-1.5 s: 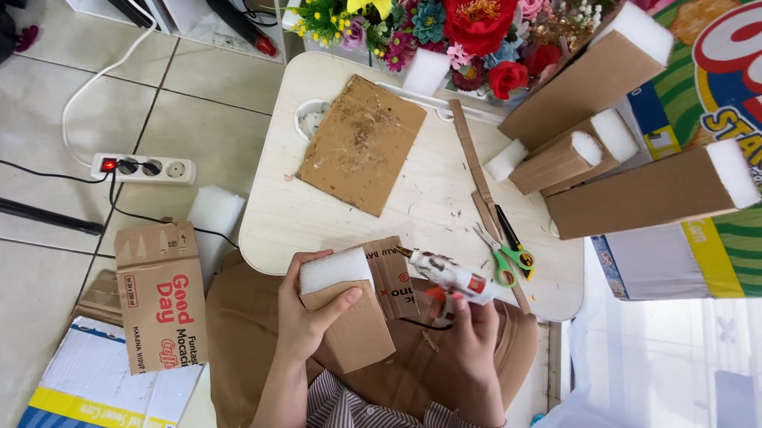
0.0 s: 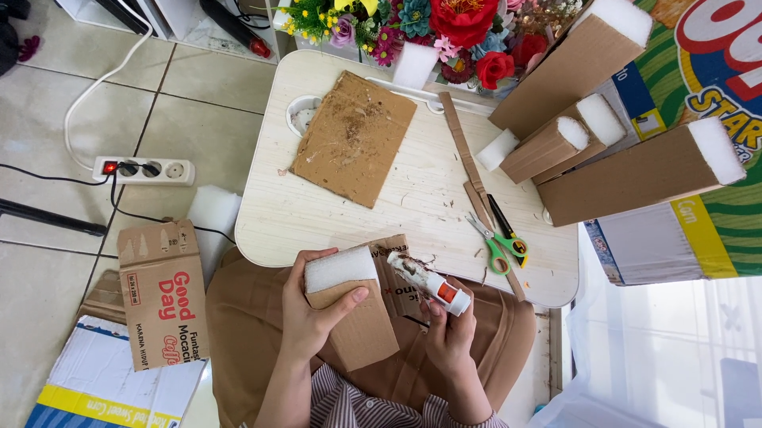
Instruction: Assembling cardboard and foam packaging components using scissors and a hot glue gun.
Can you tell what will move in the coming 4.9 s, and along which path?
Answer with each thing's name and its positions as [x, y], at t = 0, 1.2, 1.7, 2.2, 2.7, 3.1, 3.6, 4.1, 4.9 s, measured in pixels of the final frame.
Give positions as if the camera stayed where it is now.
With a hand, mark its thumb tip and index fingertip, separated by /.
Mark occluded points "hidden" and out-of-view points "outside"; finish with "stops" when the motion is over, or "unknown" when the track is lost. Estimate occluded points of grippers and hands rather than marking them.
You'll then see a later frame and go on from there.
white hot glue gun: [429, 283] [453, 284] [436, 289] [427, 290] [452, 289] [443, 294] [440, 291] [464, 294] [428, 297]
right hand: [435, 303]/[444, 283] [455, 305]/[462, 289] [441, 310]/[451, 291] [433, 312]/[441, 292] [454, 309]/[465, 292] [448, 312]/[443, 297] [442, 313]/[444, 299] [467, 314]/[468, 295] [432, 319]/[437, 306]

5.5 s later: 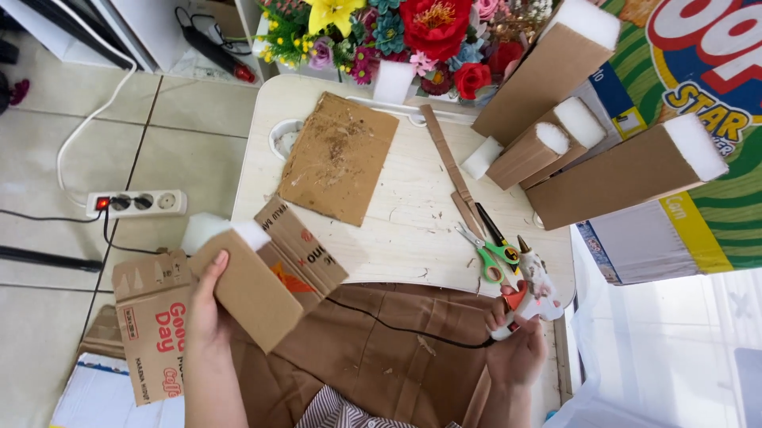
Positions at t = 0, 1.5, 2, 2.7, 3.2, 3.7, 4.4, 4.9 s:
white hot glue gun: [535, 285] [356, 343] [454, 299] [466, 275] [416, 292] [408, 298] [394, 300] [396, 298]
cardboard-wrapped foam block with printed flap: [264, 273] [290, 250] stops
translucent glue stick: hidden hidden hidden [288, 334] [418, 273] [442, 276] [465, 343] [467, 337]
left hand: [219, 259]/[230, 251] [360, 369]/[362, 357] unknown
right hand: [520, 319]/[517, 286] [375, 380]/[366, 353] [440, 338]/[447, 305] [451, 323]/[457, 295] [414, 342]/[424, 313] [446, 278]/[436, 269] [460, 349]/[463, 332] [469, 347]/[467, 329]

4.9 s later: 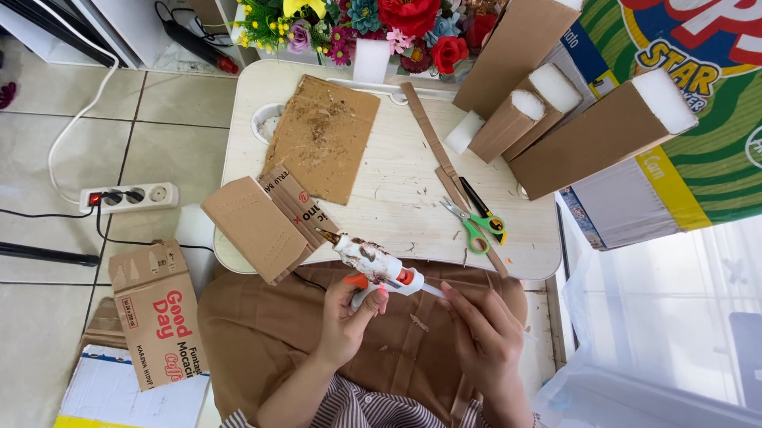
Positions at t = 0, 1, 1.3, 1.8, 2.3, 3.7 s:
translucent glue stick: [445, 296] [459, 305] [454, 308] [462, 304] [468, 304] [457, 306]
left hand: [382, 296]/[378, 299] [393, 304]/[392, 297] [388, 298]/[389, 295] [389, 299]/[390, 296] [392, 297]/[394, 298] [389, 294]/[387, 298]
right hand: [448, 306]/[445, 289] [439, 307]/[438, 296] [435, 307]/[435, 288] [444, 303]/[446, 294] [434, 301]/[435, 288] [431, 296]/[428, 287]

